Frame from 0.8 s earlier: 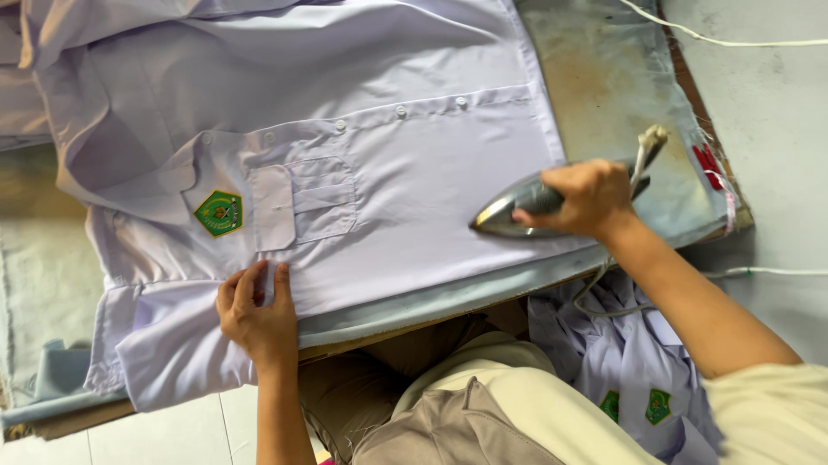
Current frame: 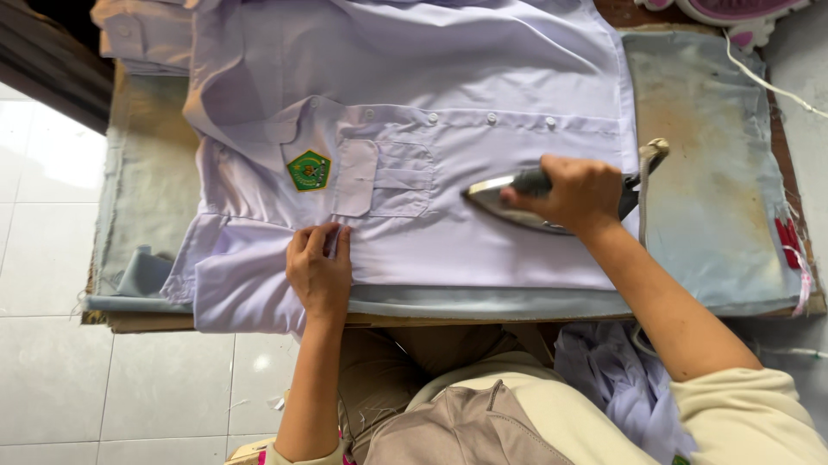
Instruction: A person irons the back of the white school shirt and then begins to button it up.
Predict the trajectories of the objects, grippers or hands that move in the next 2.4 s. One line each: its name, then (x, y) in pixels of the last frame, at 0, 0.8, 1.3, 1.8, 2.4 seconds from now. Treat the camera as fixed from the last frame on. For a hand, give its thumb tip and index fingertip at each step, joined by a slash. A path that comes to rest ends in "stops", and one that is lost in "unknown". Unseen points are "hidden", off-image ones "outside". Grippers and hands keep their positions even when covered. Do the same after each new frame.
grey electric iron: (550, 200) (489, 210) (432, 178) (426, 186) (428, 190)
white school shirt with green badge: (408, 149) (402, 150) (413, 138) (414, 132) (404, 136)
left hand: (344, 227)/(334, 228) (293, 258)/(308, 282) (308, 141)/(285, 112) (297, 109)/(289, 111) (296, 106)/(288, 109)
right hand: (504, 201)/(553, 183) (456, 184)/(500, 177) (402, 123)/(433, 126) (402, 128)/(434, 138) (404, 128)/(436, 142)

